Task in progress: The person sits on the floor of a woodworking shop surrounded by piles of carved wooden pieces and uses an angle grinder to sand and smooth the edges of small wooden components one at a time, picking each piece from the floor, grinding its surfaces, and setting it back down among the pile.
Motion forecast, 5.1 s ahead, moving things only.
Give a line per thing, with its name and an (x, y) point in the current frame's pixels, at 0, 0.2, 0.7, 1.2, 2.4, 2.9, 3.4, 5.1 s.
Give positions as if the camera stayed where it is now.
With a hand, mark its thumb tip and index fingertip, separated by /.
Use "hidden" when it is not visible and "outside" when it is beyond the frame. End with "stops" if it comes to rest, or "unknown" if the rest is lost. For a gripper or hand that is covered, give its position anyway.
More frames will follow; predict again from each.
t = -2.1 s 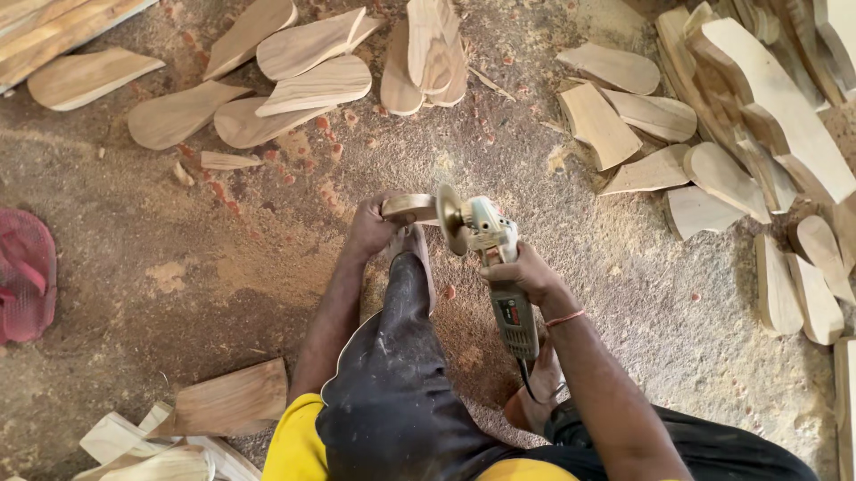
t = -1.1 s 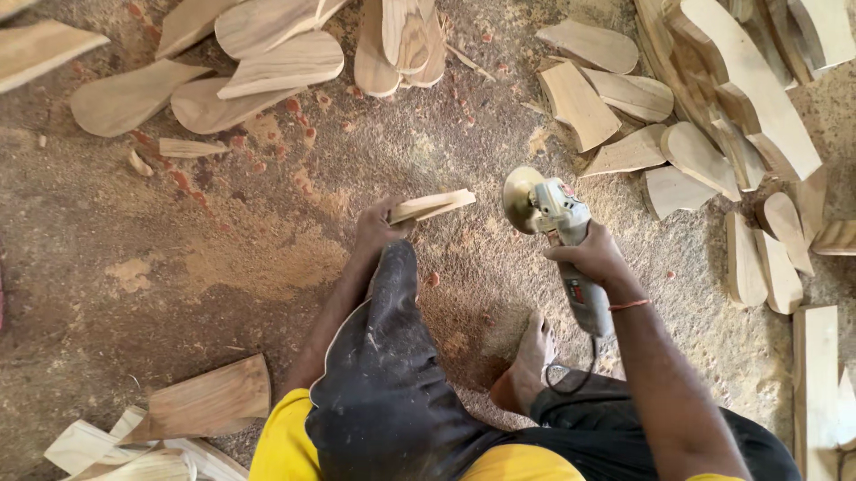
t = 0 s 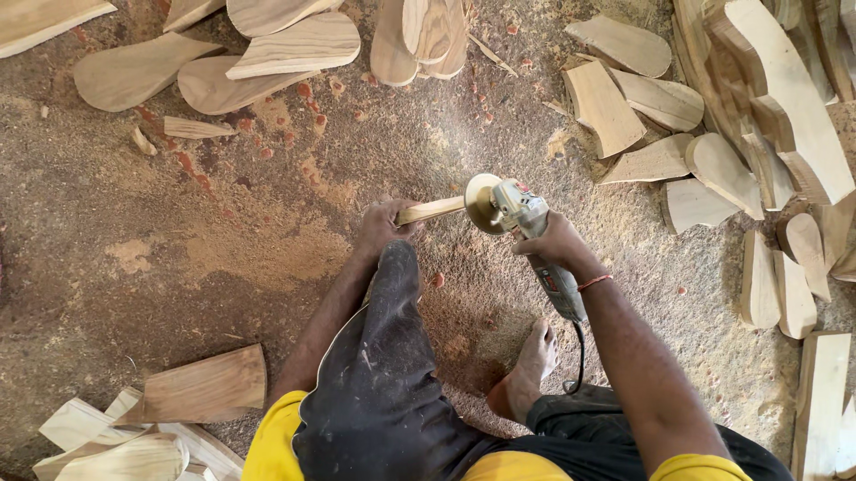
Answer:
angle grinder: (536, 238) (547, 227) (568, 244) (561, 247) (474, 217) (501, 203) (466, 221) (699, 303)
teardrop-shaped wooden piece: (433, 208) (441, 207) (438, 193) (435, 186) (370, 204) (365, 209) (362, 208) outside
left hand: (420, 224)/(419, 208) (419, 225)/(420, 210) (410, 203)/(409, 192) (429, 185)/(428, 181) (365, 213)/(356, 207) (361, 218)/(347, 216) (357, 216)/(348, 214) outside
right hand: (516, 251)/(527, 234) (528, 244)/(546, 225) (546, 247)/(558, 236) (542, 250)/(556, 238) (452, 238)/(472, 206) (486, 240)/(515, 200) (445, 242)/(464, 213) (673, 299)/(688, 269)

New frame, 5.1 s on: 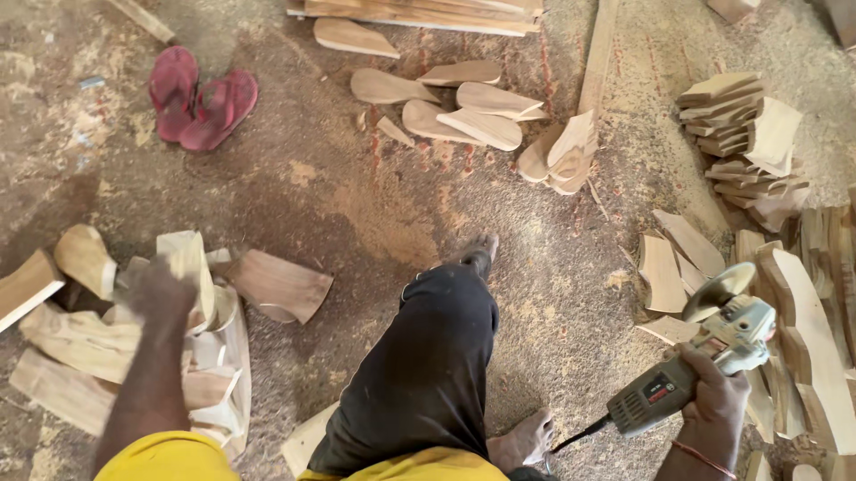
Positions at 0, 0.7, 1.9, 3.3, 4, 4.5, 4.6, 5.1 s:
angle grinder: (702, 358) (721, 350) (695, 380) (584, 296) (584, 295) (598, 282) (603, 282) (629, 282)
teardrop-shaped wooden piece: (483, 128) (496, 146) (524, 274) (516, 304) (517, 303) (527, 303) (529, 302) (543, 301)
left hand: (207, 262)/(178, 247) (471, 118)/(468, 98) (512, 250)/(505, 246) (516, 266)/(511, 263) (515, 262)/(511, 261) (518, 265)/(513, 260) stops
right hand: (688, 346)/(701, 339) (706, 340)/(714, 337) (667, 376)/(684, 370) (568, 307)/(589, 291) (569, 309)/(593, 293) (588, 301)/(609, 282) (593, 300)/(618, 283) (615, 302)/(636, 286)

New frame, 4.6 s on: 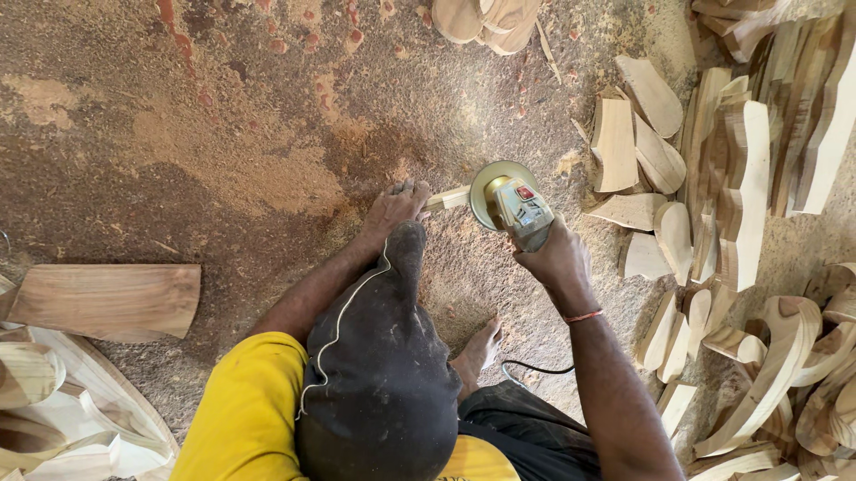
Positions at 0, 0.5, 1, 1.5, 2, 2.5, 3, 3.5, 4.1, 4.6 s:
angle grinder: (530, 227) (560, 218) (578, 268) (511, 252) (538, 261) (524, 249) (545, 251) (527, 248) (544, 257) (527, 259)
left hand: (427, 200)/(422, 190) (430, 203)/(426, 184) (415, 210)/(414, 196) (415, 214)/(419, 196) (412, 215)/(417, 196) (414, 213)/(417, 192) (416, 212)/(420, 190) (417, 211)/(420, 191) (420, 209)/(423, 190) (425, 206)/(421, 195)
right hand: (518, 255)/(547, 224) (542, 249)/(567, 218) (555, 277)/(569, 269) (502, 284)/(522, 246) (531, 257)/(525, 244) (513, 275)/(527, 246) (536, 247)/(529, 233) (513, 273)/(528, 253) (536, 254)/(532, 239) (511, 282)/(521, 255)

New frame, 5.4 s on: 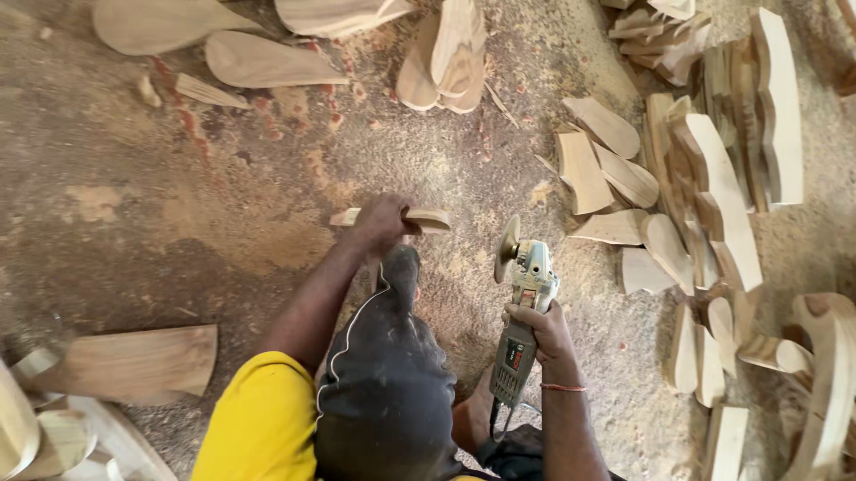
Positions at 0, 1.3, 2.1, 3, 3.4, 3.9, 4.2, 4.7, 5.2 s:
angle grinder: (526, 307) (480, 288) (468, 297) (448, 312) (506, 308) (503, 281) (504, 281) (494, 272) (472, 288)
teardrop-shaped wooden piece: (405, 218) (399, 222) (394, 222) (394, 222) (431, 196) (416, 205) (416, 205) (405, 202) (403, 198)
left hand: (422, 229)/(416, 223) (403, 234)/(395, 225) (397, 231)/(390, 221) (394, 233)/(385, 221) (430, 212)/(433, 197) (417, 215)/(419, 207) (419, 214)/(420, 207) (416, 214)/(419, 202) (405, 209)/(410, 197)
right hand: (512, 308)/(517, 296) (462, 298)/(474, 284) (452, 302)/(461, 292) (441, 301)/(437, 300) (497, 304)/(495, 295) (482, 296)/(494, 278) (482, 295)/(492, 273) (476, 291)/(492, 266) (461, 285)/(458, 267)

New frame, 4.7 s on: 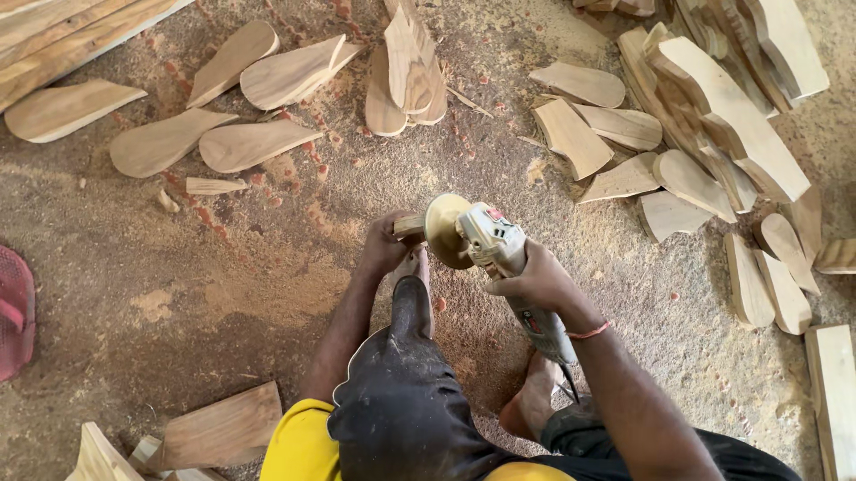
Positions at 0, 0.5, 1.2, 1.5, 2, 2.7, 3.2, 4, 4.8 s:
angle grinder: (510, 267) (496, 287) (497, 292) (555, 288) (522, 263) (521, 259) (517, 261) (506, 270) (540, 253)
teardrop-shaped wooden piece: (409, 226) (406, 223) (405, 221) (436, 232) (426, 239) (427, 236) (422, 238) (423, 245) (434, 239)
left hand: (423, 233)/(422, 221) (411, 232)/(412, 219) (408, 230)/(403, 215) (421, 254)/(418, 237) (423, 252)/(420, 238) (421, 251)/(421, 236) (418, 252)/(417, 241) (413, 258)/(410, 248) (414, 261)/(412, 245)
right hand: (496, 290)/(507, 262) (483, 289)/(478, 271) (487, 287)/(483, 278) (540, 293)/(537, 277) (506, 280)/(513, 259) (503, 270)/(509, 260) (499, 274)/(505, 262) (489, 287)/(499, 262) (522, 265)/(529, 248)

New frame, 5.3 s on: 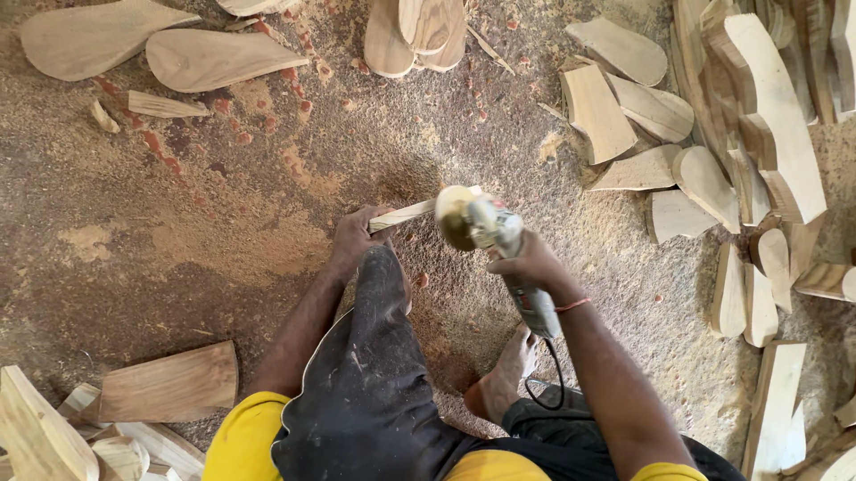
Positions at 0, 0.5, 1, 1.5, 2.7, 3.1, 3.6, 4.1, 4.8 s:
angle grinder: (512, 254) (520, 244) (565, 243) (733, 273) (583, 255) (552, 257) (508, 238) (533, 225) (516, 229)
teardrop-shaped wooden piece: (412, 212) (413, 211) (423, 204) (322, 195) (410, 219) (405, 205) stops
left hand: (394, 230)/(392, 214) (391, 229)/(393, 212) (393, 223)/(390, 208) (277, 219)/(282, 212) (388, 230)/(386, 225) (370, 220)/(366, 226) (377, 215)/(371, 223) stops
right hand: (489, 268)/(493, 241) (498, 258)/(507, 231) (544, 249)/(553, 235) (710, 275)/(723, 267) (561, 264)/(574, 249) (530, 270)/(545, 257) (488, 255)/(502, 223) (514, 252)/(545, 220) (495, 251)/(516, 217)

